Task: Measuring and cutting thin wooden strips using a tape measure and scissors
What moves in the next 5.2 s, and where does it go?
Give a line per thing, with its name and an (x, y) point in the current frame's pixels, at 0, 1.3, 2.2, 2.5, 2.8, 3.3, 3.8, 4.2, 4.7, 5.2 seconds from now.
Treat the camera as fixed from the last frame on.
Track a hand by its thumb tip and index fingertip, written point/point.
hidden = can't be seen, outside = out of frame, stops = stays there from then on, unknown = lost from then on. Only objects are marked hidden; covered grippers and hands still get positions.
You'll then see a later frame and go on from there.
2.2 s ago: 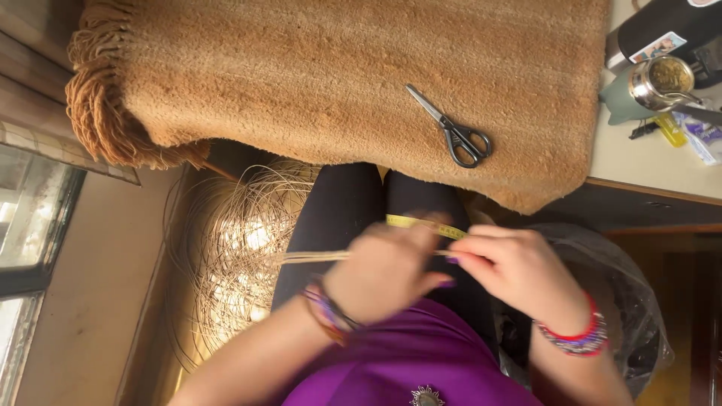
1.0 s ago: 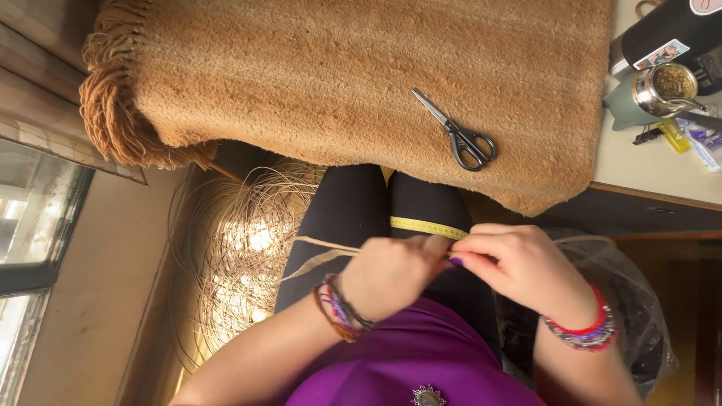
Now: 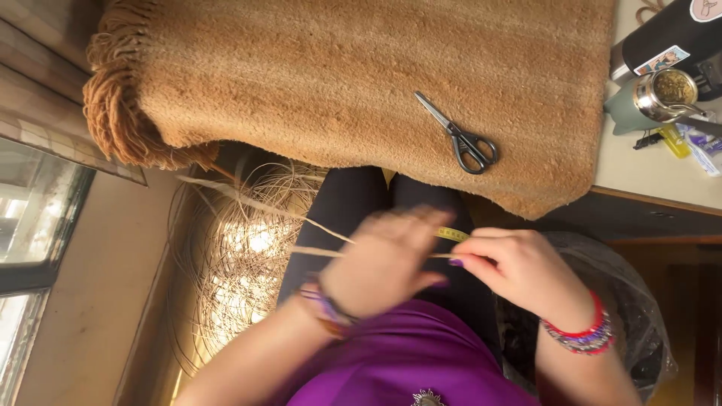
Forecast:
black-handled scissors: (457, 133) (457, 133) (467, 212) (438, 259) (428, 255) (435, 254) (462, 139) stops
bundle of thin wooden strips: (438, 256) (404, 249) (383, 209) (404, 236) (408, 245) (410, 240) (403, 224) (404, 195) (427, 203) (409, 216)
left hand: (443, 284)/(448, 217) (368, 278)/(372, 225) (370, 224)/(377, 246) (397, 247)/(398, 267) (404, 254)/(405, 274) (404, 255)/(412, 274) (403, 234)/(415, 253) (407, 203)/(427, 200) (424, 211)/(443, 209) (365, 173)/(385, 181)
right hand: (457, 261)/(456, 261) (467, 252)/(460, 260) (472, 240)/(469, 219) (436, 296)/(423, 273) (426, 300)/(425, 278) (435, 294)/(431, 285) (456, 197)/(441, 172) (425, 230)/(413, 231) (423, 232)/(421, 249) (442, 239)/(433, 258)

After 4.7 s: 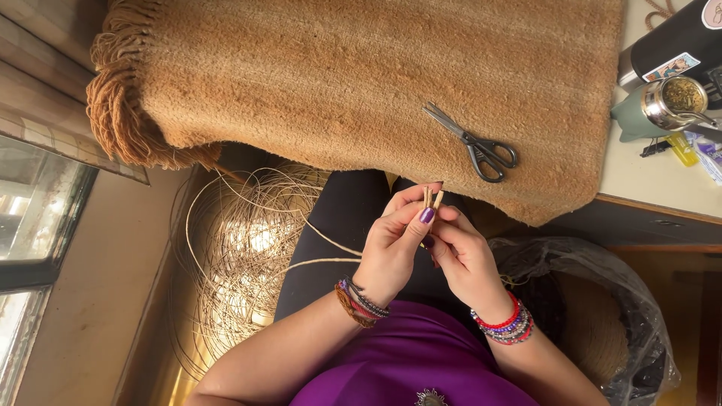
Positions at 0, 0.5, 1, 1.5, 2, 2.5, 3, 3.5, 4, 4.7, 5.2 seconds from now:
bundle of thin wooden strips: (432, 203) (414, 216) (411, 225) (414, 223) (429, 235) (457, 255) (444, 257) (419, 238) (409, 222) (436, 252) (429, 247)
yellow tape measure: (437, 227) (437, 227) (453, 255) (479, 266) (477, 264) (446, 238) (447, 236) (452, 238) (468, 244) (418, 230) (433, 237)
left hand: (429, 211)/(449, 210) (370, 171)/(390, 180) (332, 194)/(250, 145) (327, 220)/(344, 205) (385, 248)/(394, 246) (444, 261)/(437, 263) (449, 286)/(447, 229) (390, 253)/(392, 215) (333, 222)/(340, 217) (441, 271)/(442, 236) (421, 282)/(432, 219)
right hand: (427, 232)/(425, 250) (447, 240)/(437, 259) (506, 269)/(517, 280) (557, 265)/(569, 281) (513, 258)/(509, 258) (477, 266)/(486, 269) (473, 269)/(478, 270) (511, 263)/(509, 260) (529, 256)/(534, 262) (446, 259)/(463, 262) (455, 257)/(462, 258)

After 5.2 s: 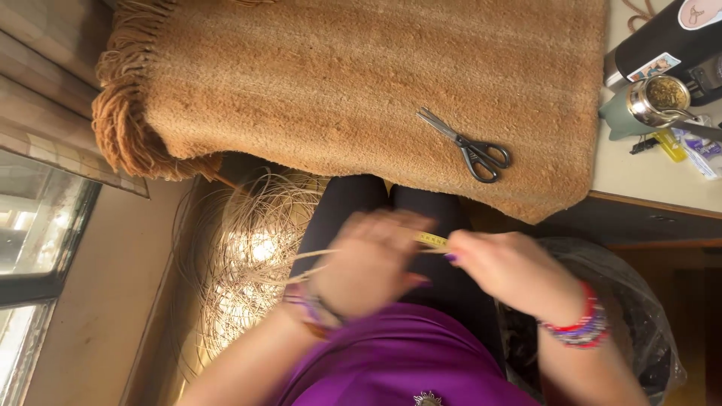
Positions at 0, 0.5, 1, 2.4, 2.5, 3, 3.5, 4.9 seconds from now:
black-handled scissors: (465, 144) (465, 144) (465, 144) (433, 254) (429, 253) (450, 230) (472, 146) (472, 146)
bundle of thin wooden strips: (429, 251) (426, 249) (401, 241) (409, 233) (409, 235) (399, 219) (401, 212) (388, 223)
yellow tape measure: (432, 240) (426, 238) (445, 248) (470, 230) (470, 230) (470, 230) (470, 230) (441, 258)
left hand: (423, 286)/(430, 223) (420, 276)/(423, 213) (353, 242)/(357, 236) (396, 241)/(398, 255) (396, 244)/(399, 258) (398, 228)/(400, 253) (397, 218)/(402, 244) (320, 189)/(256, 148)
right hand: (455, 260)/(462, 261) (450, 259)/(461, 259) (480, 255)/(492, 263) (435, 289)/(420, 277) (428, 283)/(425, 277) (447, 259)/(444, 246) (429, 234)/(420, 226) (484, 265)/(466, 266)

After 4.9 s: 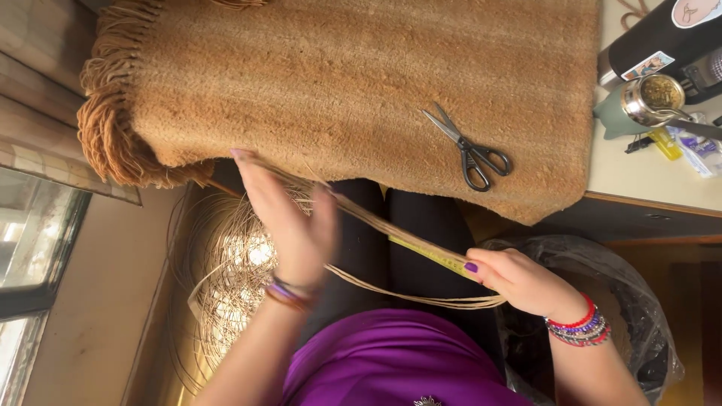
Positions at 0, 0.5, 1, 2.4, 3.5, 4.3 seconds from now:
bundle of thin wooden strips: (384, 224) (438, 278) (389, 227) (394, 234) (398, 224) (403, 248)
yellow tape measure: (438, 258) (414, 243) (457, 246) (451, 234) (415, 233) (436, 234)
left hand: (314, 192)/(247, 152) (431, 278)/(452, 245) (310, 226)/(316, 212) (323, 236)/(326, 227) (328, 228)/(332, 219) (359, 258)/(356, 232)
right hand: (481, 264)/(463, 266) (449, 273)/(459, 288) (521, 261)/(541, 275) (516, 268)/(525, 271) (520, 257)/(532, 266) (479, 269)/(488, 275)

